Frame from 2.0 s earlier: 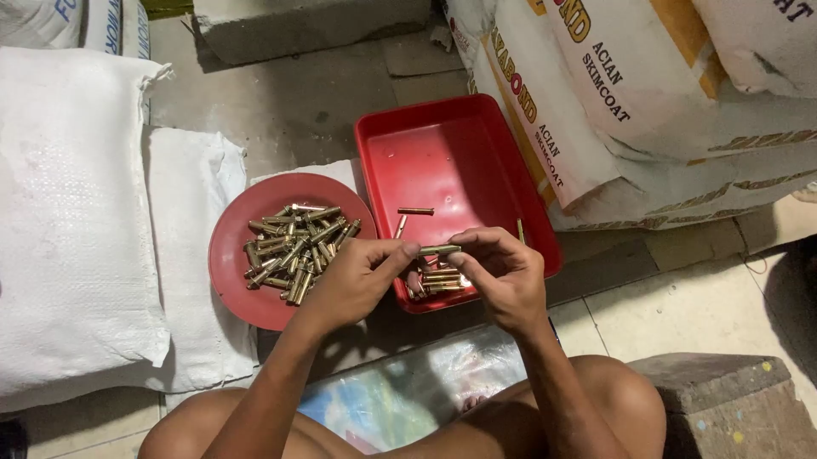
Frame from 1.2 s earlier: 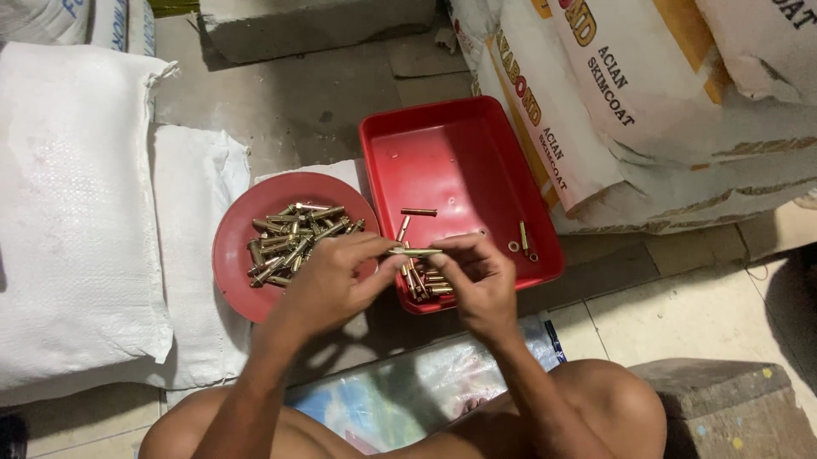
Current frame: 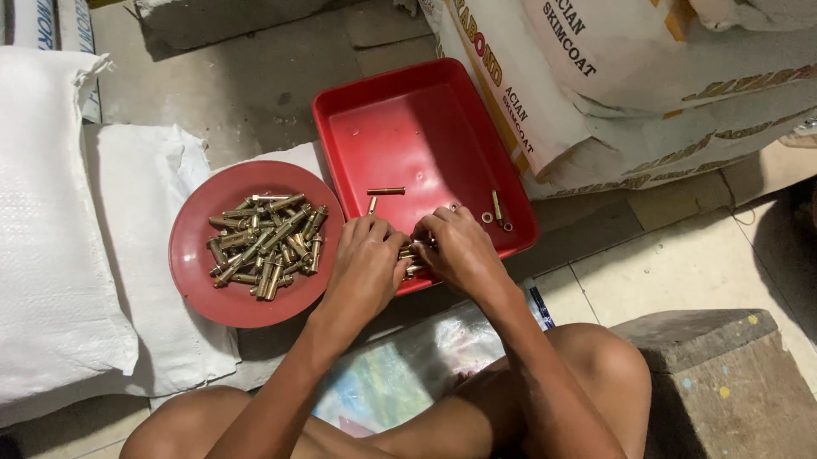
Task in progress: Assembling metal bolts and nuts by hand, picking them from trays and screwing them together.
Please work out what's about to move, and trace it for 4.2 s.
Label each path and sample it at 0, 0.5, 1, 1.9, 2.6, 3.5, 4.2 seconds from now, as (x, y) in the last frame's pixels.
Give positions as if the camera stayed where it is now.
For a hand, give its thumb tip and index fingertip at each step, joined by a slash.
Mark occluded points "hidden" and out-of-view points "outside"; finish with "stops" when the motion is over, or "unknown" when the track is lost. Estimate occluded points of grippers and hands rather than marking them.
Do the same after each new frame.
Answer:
brass anchor sleeve: hidden hidden (452, 234) (458, 229) (452, 209) (448, 213) (428, 219)
left hand: (405, 262)/(402, 241) (405, 261)/(406, 246) (404, 250)/(404, 241) (410, 261)/(417, 245) (400, 226)/(409, 215) (401, 224)/(407, 190) (408, 233)/(420, 207)
right hand: (422, 250)/(423, 239) (450, 209)/(444, 180) (538, 354)/(542, 345) (461, 240)/(463, 227) (452, 218)/(451, 187) (448, 215)/(459, 205) (444, 219)/(442, 211)

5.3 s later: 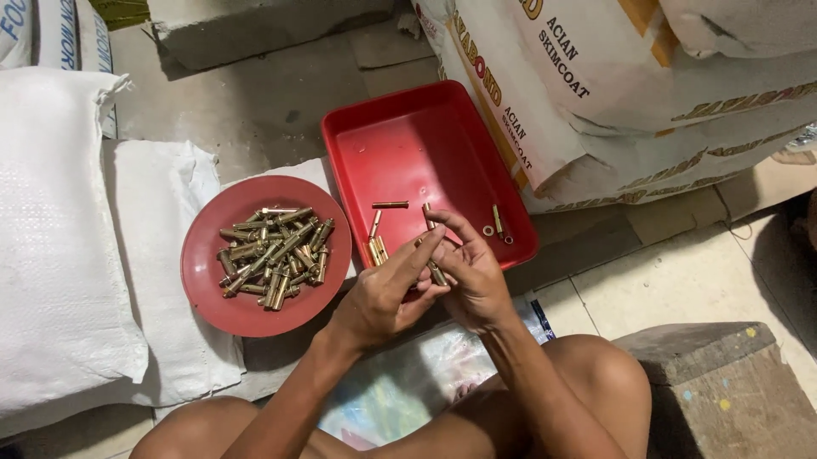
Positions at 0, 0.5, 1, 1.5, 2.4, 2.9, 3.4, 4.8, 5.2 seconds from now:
brass threaded bolt: (433, 266) (420, 248) (423, 242) (426, 240) (418, 246) (429, 227) (429, 230) (425, 224) (409, 254)
brass anchor sleeve: (435, 272) (421, 251) (423, 238) (426, 237) (419, 246) (426, 227) (427, 230) (423, 224) (409, 254)
left hand: (444, 284)/(445, 230) (433, 274)/(440, 235) (426, 268)/(418, 234) (425, 265)/(416, 221) (409, 253)/(414, 242) unknown
right hand: (434, 250)/(432, 217) (431, 252)/(431, 216) (425, 246)/(434, 200) (432, 241)/(430, 214) (429, 238)/(419, 228) (442, 223)/(434, 218) (442, 222)/(436, 220) (440, 219)/(432, 212) (427, 248)/(418, 241)

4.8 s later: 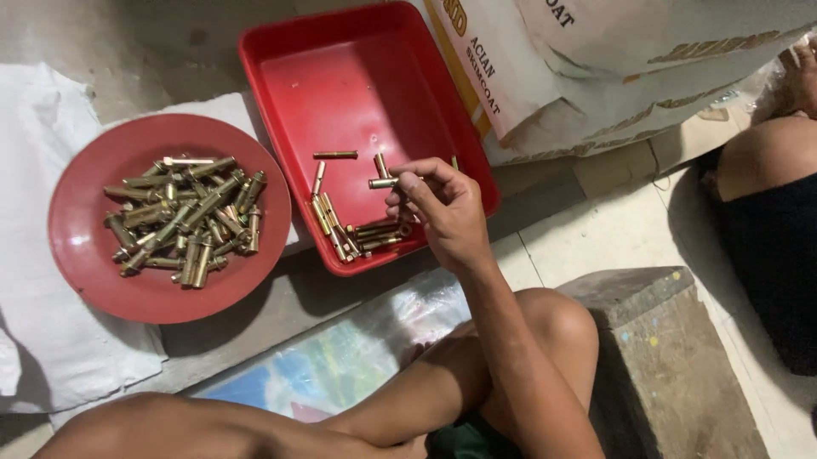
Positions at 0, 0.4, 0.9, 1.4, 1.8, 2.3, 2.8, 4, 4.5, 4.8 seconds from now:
brass threaded bolt: (387, 184) (374, 220) (378, 221) (374, 216) (368, 214) (369, 218) (375, 211) (375, 212) (346, 183) (345, 204)
brass anchor sleeve: (384, 184) (374, 220) (380, 220) (377, 213) (371, 212) (372, 217) (377, 209) (377, 210) (348, 181) (347, 203)
small metal washer: hidden hidden hidden hidden hidden hidden (392, 202) (384, 204) (358, 176) (360, 198)
left hand: (211, 333)/outside (355, 242)/(361, 219) (370, 232)/(381, 229) (369, 234)/(370, 221) (360, 228)/(362, 212) (360, 230)/(362, 216) (368, 225)/(370, 212) (368, 225)/(374, 217) (338, 202)/(339, 188) (332, 222)/(333, 201)
right hand: (405, 178)/(394, 170) (394, 212)/(382, 204) (395, 208)/(385, 208) (409, 205)/(411, 199) (407, 221)/(407, 209) (400, 224)/(400, 213) (401, 201)/(394, 187) (395, 202)/(386, 190) (373, 236)/(372, 222) (367, 245)/(367, 229)

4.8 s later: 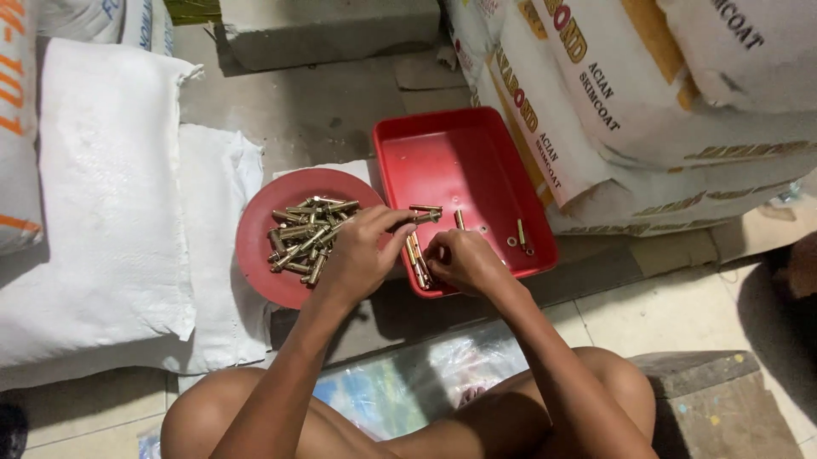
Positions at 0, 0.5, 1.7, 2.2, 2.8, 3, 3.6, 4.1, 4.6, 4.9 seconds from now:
brass threaded bolt: (424, 218) (430, 244) (444, 229) (444, 231) (448, 225) (449, 225) (450, 227) (455, 227) (456, 235) (458, 237)
brass anchor sleeve: (425, 218) (432, 244) (444, 229) (444, 231) (448, 225) (449, 225) (450, 227) (455, 227) (456, 235) (458, 237)
small metal washer: (435, 215) (440, 242) (455, 227) (455, 231) (457, 224) (459, 225) (460, 226) (464, 226) (467, 234) (471, 236)
small hex nut: hidden hidden (461, 225) (460, 229) (463, 221) (464, 222) (465, 224) (469, 225) (472, 233) (474, 237)
left hand: (413, 229)/(416, 216) (418, 254)/(421, 242) (430, 240)/(435, 232) (433, 240)/(437, 232) (434, 235)/(439, 228) (434, 235)/(440, 228) (435, 237)/(440, 230) (439, 238)/(444, 230) (439, 243)/(446, 236) (441, 245)/(447, 238)
right hand: (432, 268)/(433, 257) (425, 272)/(428, 266) (461, 237)/(461, 221) (460, 230)/(458, 225) (463, 227)/(464, 217) (468, 229)/(466, 219) (466, 230)/(465, 222) (471, 229)/(469, 220) (475, 230)/(472, 230) (481, 241)/(476, 225)

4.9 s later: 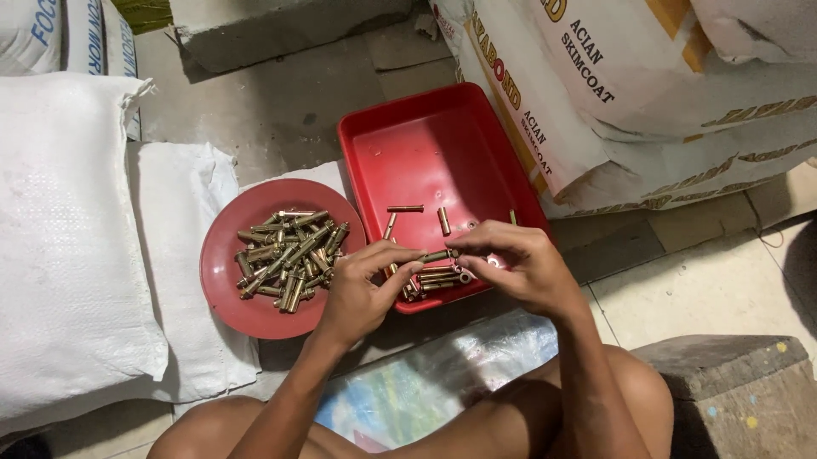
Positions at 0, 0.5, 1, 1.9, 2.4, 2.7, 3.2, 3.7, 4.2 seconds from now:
brass threaded bolt: (435, 256) (437, 255) (437, 257) (438, 262) (431, 267) (421, 261) (301, 253) hidden hidden
brass anchor sleeve: (435, 256) (436, 255) (436, 257) (437, 262) (430, 267) (420, 261) (299, 254) hidden hidden
small metal washer: (449, 254) (451, 253) (450, 256) (452, 261) (445, 268) (434, 260) hidden hidden hidden
small hex nut: (453, 254) (455, 252) (455, 254) (456, 261) (449, 268) (437, 260) hidden hidden hidden
left hand: (418, 265)/(424, 256) (418, 267)/(423, 257) (417, 267)/(423, 257) (420, 271)/(427, 261) (412, 263)/(419, 283) (399, 256)/(407, 277) (290, 250)/(292, 232) (409, 272)/(412, 257) (407, 250)/(408, 225)
right hand: (460, 260)/(453, 242) (462, 239)/(461, 257) (463, 240)/(465, 263) (454, 249)/(454, 263) (447, 283)/(440, 261) (428, 276)/(426, 258) (392, 252)/(390, 209) (439, 280)/(438, 265) (434, 282)/(433, 270)

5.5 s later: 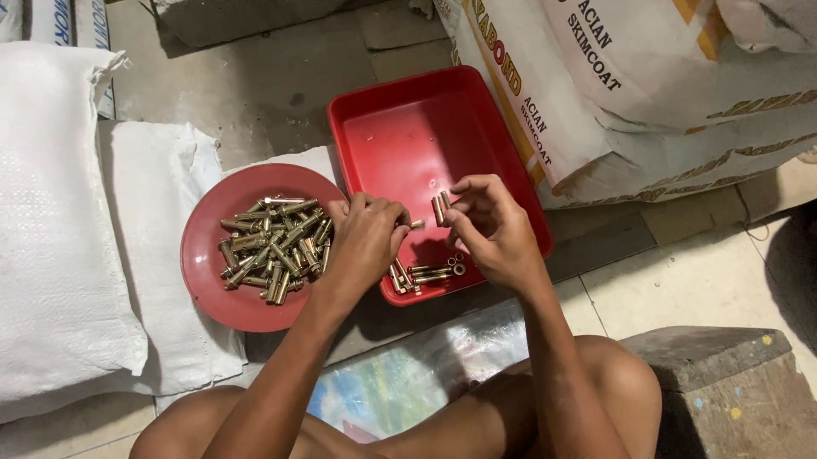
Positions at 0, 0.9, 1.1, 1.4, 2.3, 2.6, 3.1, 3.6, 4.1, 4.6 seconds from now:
brass threaded bolt: (447, 204) (460, 221) (460, 222) (460, 223) (468, 213) (483, 199) (506, 198) (452, 230) (439, 221) (437, 217)
small hex nut: (416, 224) (430, 226) (431, 228) (435, 230) hidden hidden hidden hidden hidden hidden
brass anchor sleeve: (438, 212) (438, 212) (438, 212) (438, 212) (438, 212) (438, 212) (459, 193) (411, 208) (396, 213) (417, 225)
left hand: (405, 230)/(405, 224) (420, 240)/(428, 225) (418, 244)/(429, 228) (424, 248)/(431, 230) (406, 227)/(401, 186) (432, 235)/(442, 211) (452, 205)/(451, 188) (395, 204)/(391, 185) (391, 212)/(376, 202) (423, 233)/(399, 212)
right hand: (454, 215)/(452, 193) (484, 217)/(466, 208) (483, 218)/(466, 212) (481, 219)/(463, 214) (481, 213)/(475, 205) (493, 199)/(488, 192) (520, 198)/(511, 191) (474, 236)/(475, 222) (463, 226)/(463, 213) (461, 212)/(456, 195)

